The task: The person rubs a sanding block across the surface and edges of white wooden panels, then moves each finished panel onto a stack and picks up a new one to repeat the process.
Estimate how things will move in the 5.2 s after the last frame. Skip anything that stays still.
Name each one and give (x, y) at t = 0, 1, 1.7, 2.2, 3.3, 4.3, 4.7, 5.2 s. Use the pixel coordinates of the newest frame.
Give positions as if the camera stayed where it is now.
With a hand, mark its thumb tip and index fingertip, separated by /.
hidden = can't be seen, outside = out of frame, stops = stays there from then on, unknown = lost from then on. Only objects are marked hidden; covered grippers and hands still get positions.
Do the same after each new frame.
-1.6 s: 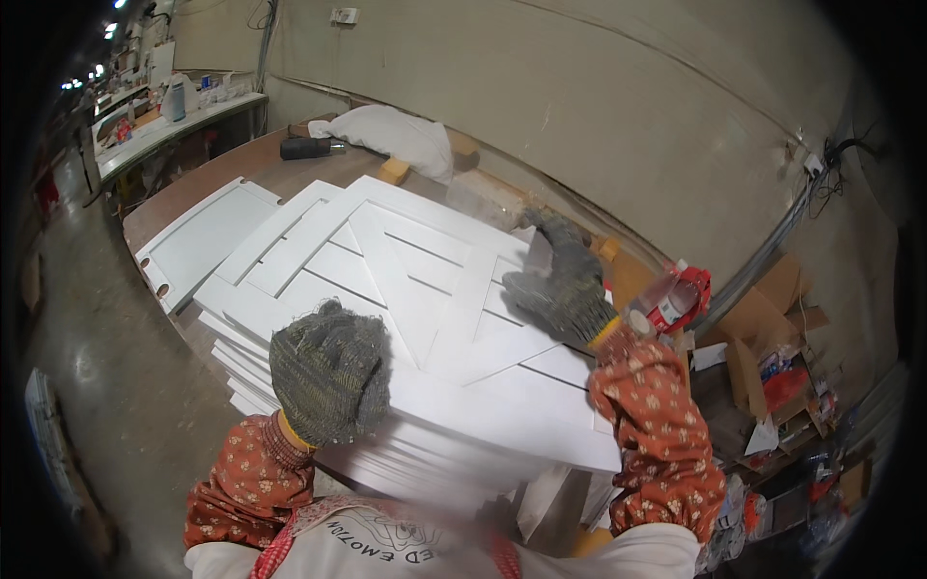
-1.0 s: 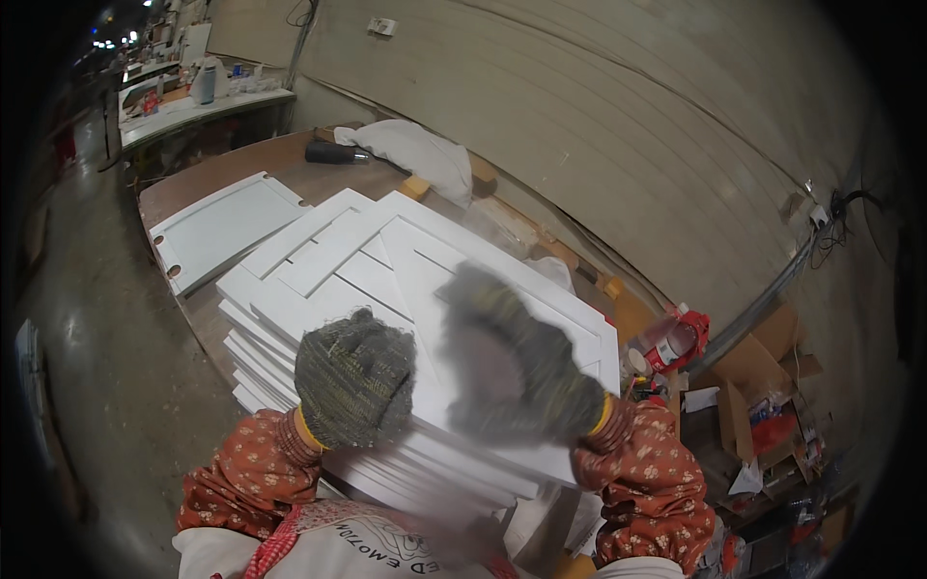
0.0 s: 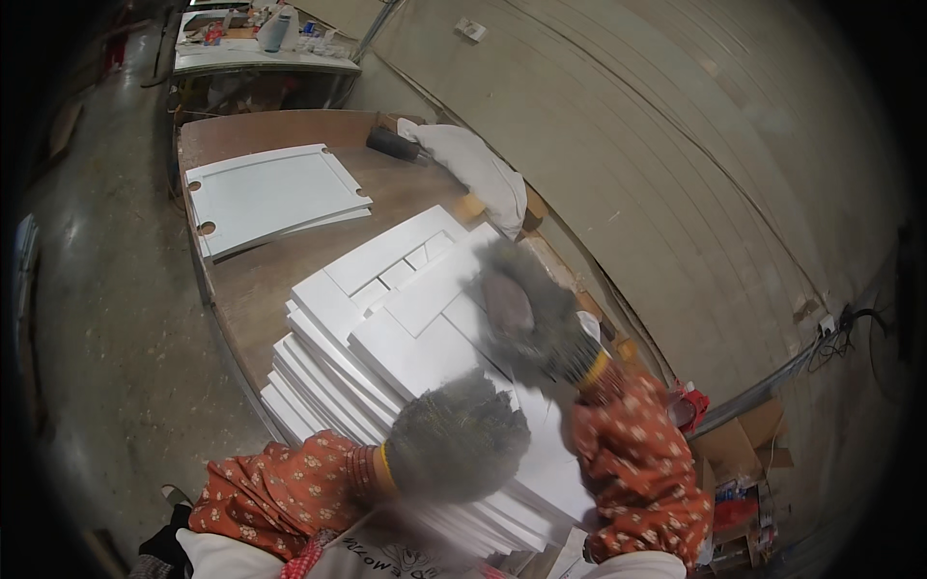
gray sanding block: (507, 301) (529, 295) (552, 309) (430, 267) (580, 239) (599, 442) (537, 382) (513, 311)
white grooved wooden panel: (485, 355) (485, 355) (485, 355) (485, 355) (485, 355) (478, 364) (507, 370) (492, 408)
left hand: (497, 452)/(522, 418) (490, 440)/(508, 409) (366, 402)/(372, 375) (469, 472)/(497, 427) (475, 470)/(498, 427) (410, 267)/(408, 243) (489, 242)/(494, 223) (524, 284)/(523, 279)
right hand: (487, 307)/(484, 258) (561, 310)/(539, 282) (568, 321)/(560, 267) (408, 301)/(416, 226) (553, 254)/(575, 208) (586, 474)/(616, 417) (522, 424)/(551, 362) (503, 339)/(530, 318)

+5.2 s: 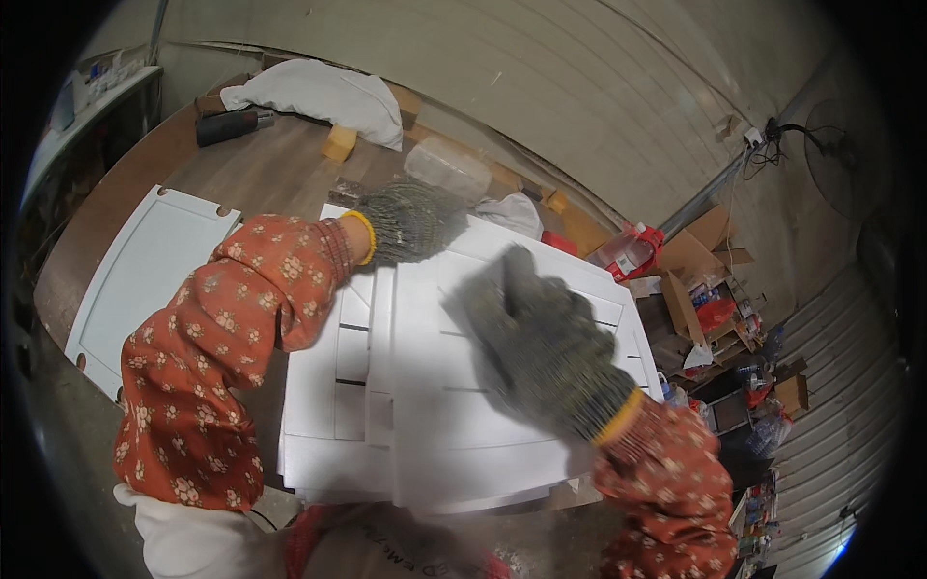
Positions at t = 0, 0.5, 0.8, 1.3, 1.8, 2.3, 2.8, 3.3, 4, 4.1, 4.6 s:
gray sanding block: (487, 297) (483, 296) (497, 298) (472, 281) (493, 292) (478, 285) (524, 324) (554, 348) (655, 338) (695, 360) (606, 435)
white grooved wooden panel: (490, 362) (499, 359) (499, 363) (495, 355) (496, 359) (492, 359) (510, 348) (508, 356) (496, 345) (490, 348) (461, 302)
left hand: (466, 232)/(456, 220) (460, 243)/(449, 230) (458, 247)/(450, 231) (463, 247)/(452, 233) (466, 249)/(455, 236) (464, 248)/(453, 235) (443, 243)/(454, 219) (451, 231)/(451, 215) (442, 215)/(435, 202) (442, 215)/(432, 199) (376, 191)/(383, 169)
right hand: (493, 335)/(508, 295) (486, 335)/(492, 293) (496, 341)/(498, 300) (489, 332)/(487, 296) (502, 346)/(501, 303) (495, 333)/(495, 303) (527, 363)/(542, 335) (533, 372)/(548, 348) (625, 351)/(659, 307) (670, 374)/(702, 342) (598, 429)/(612, 418)

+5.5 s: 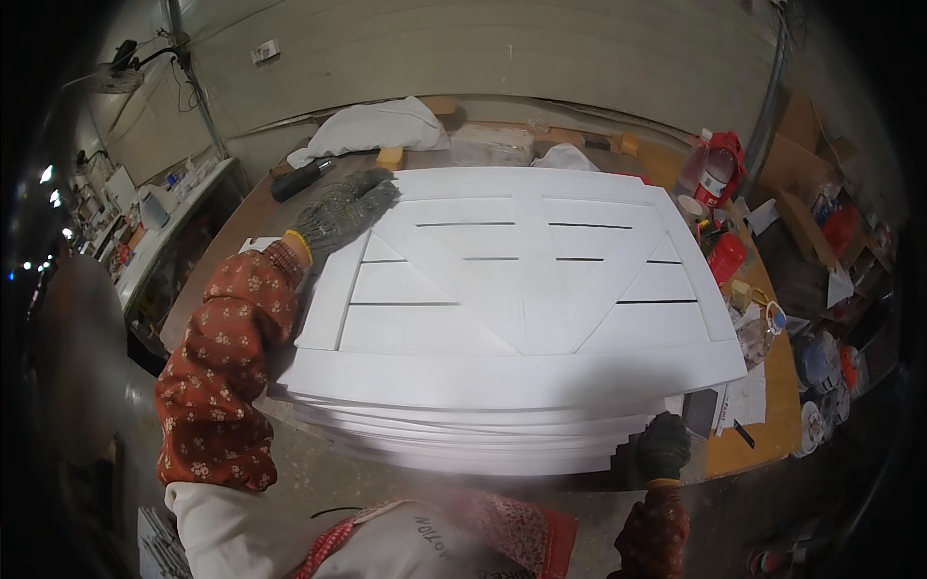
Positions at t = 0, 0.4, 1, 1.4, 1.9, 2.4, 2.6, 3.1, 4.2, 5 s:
white grooved wooden panel: (529, 263) (545, 265) (521, 254) (535, 255) (545, 258) (549, 275) (560, 291) (543, 293) (548, 307) (569, 324)
thin metal scraper blade: hidden hidden hidden hidden hidden (423, 260) (437, 271) (414, 258) (415, 279) (632, 421)
left hand: (387, 191)/(390, 182) (378, 197)/(385, 183) (354, 181)/(367, 167) (356, 181)/(369, 168) (380, 190)/(387, 176) (399, 214)/(413, 193) (402, 225)/(419, 206) (400, 235)/(417, 207) (393, 235)/(417, 219) unknown
right hand: (651, 425)/(660, 419) (665, 423)/(663, 421) (645, 394)/(655, 394) (663, 414)/(660, 405) (759, 365)/(772, 328) (446, 268)/(459, 264) (459, 277)/(467, 278) (433, 292)/(431, 280) (443, 304)/(443, 292) (475, 324)/(489, 316)

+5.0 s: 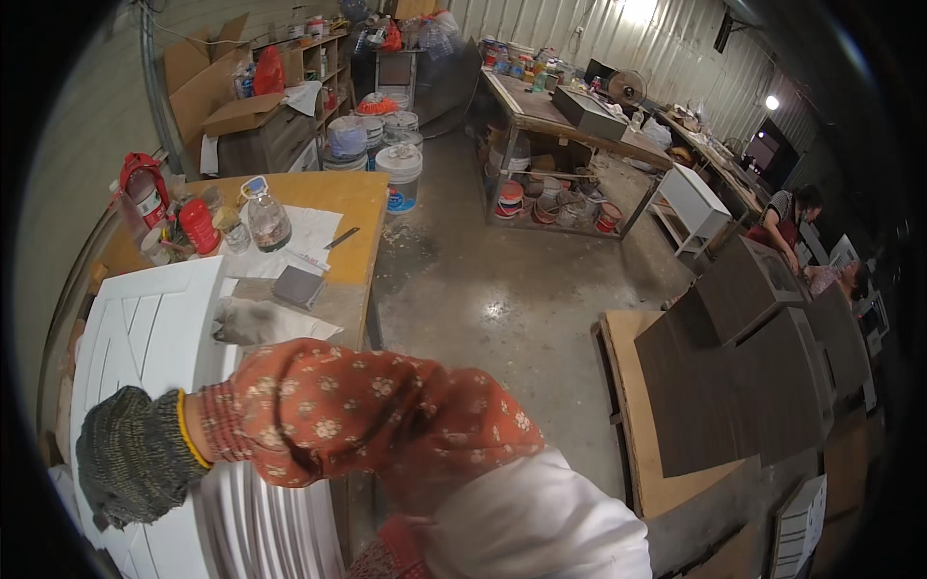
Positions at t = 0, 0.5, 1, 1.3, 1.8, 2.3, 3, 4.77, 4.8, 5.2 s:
white grooved wooden panel: (147, 424) (140, 420) (150, 465) (171, 478) (178, 467) (152, 475) (96, 504) hidden hidden hidden
thin metal scraper blade: (239, 391) (345, 295) (310, 253) (261, 249) (234, 345) (202, 442) (136, 539) hidden hidden (124, 552)
right hand: (128, 504)/(132, 489) (358, 297)/(343, 296) (327, 260)/(312, 260) (281, 275)/(258, 254) (258, 336)/(236, 328) (210, 417)/(200, 396) (138, 503)/(134, 507) unknown

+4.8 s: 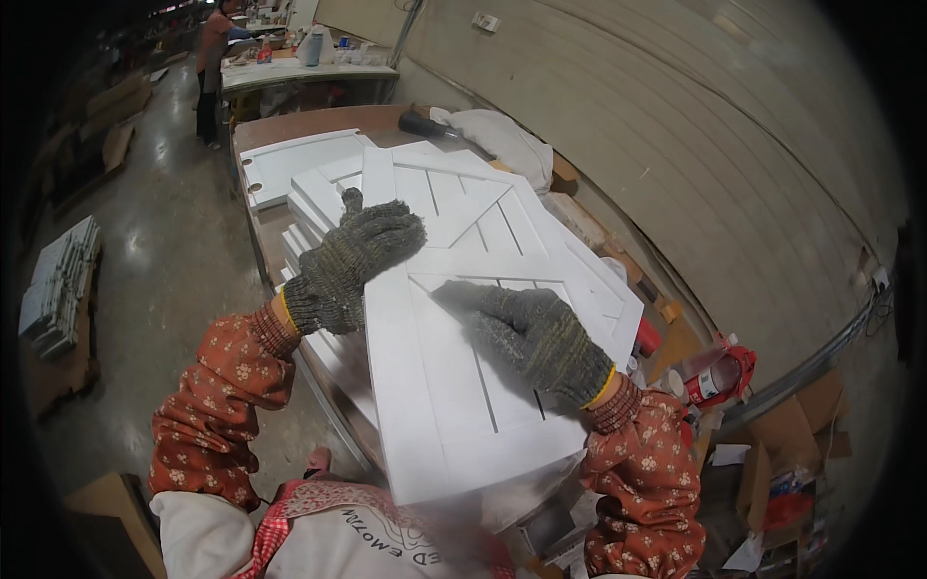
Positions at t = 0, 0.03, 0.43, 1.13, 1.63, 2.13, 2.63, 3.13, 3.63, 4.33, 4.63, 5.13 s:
thin metal scraper blade: (439, 301) (439, 301) (445, 322) (446, 302) (449, 301) (454, 304) (459, 318) (458, 314) (446, 304) (427, 286) (455, 309) (473, 327)
left hand: (394, 321)/(423, 237) (392, 324)/(422, 236) (389, 316)/(422, 234) (405, 314)/(425, 242) (405, 282)/(426, 237) (402, 272)/(430, 239) (405, 274)/(423, 244) (408, 323)/(423, 241) (407, 308)/(426, 243) (411, 302)/(427, 243) stops
right hand: (472, 324)/(455, 291) (471, 320)/(454, 291) (477, 352)/(455, 303) (485, 354)/(461, 292) (475, 330)/(456, 274) (481, 325)/(461, 294) (485, 347)/(471, 294) (490, 350)/(467, 303) (476, 355)/(457, 290) (449, 308)/(429, 259) (487, 351)/(458, 283) (514, 378)/(482, 312)

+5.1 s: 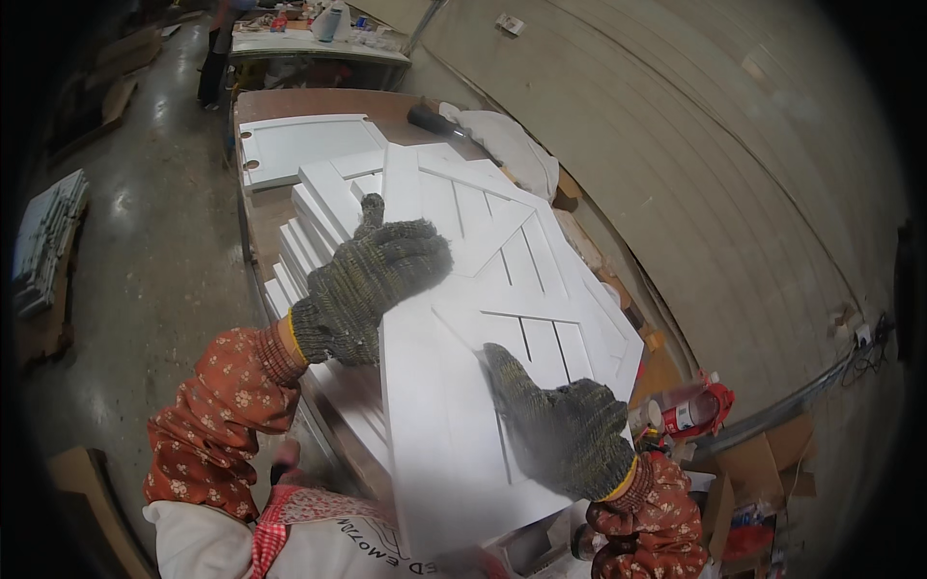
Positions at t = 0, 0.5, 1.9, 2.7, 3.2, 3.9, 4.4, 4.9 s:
thin metal scraper blade: (484, 360) (476, 348) (459, 337) (461, 335) (478, 352) (470, 342) (455, 327) (463, 347)
left hand: (422, 321)/(444, 263) (412, 347)/(446, 264) (408, 331)/(435, 256) (407, 286)/(438, 258) (416, 341)/(447, 258) (419, 353)/(449, 266) (428, 336)/(451, 268) (412, 361)/(444, 261)
right hand: (520, 415)/(495, 346) (504, 393)/(488, 331) (485, 385)/(475, 314) (496, 387)/(486, 328) (501, 400)/(491, 340) (495, 397)/(491, 326) (484, 386)/(478, 328) (495, 399)/(476, 332)

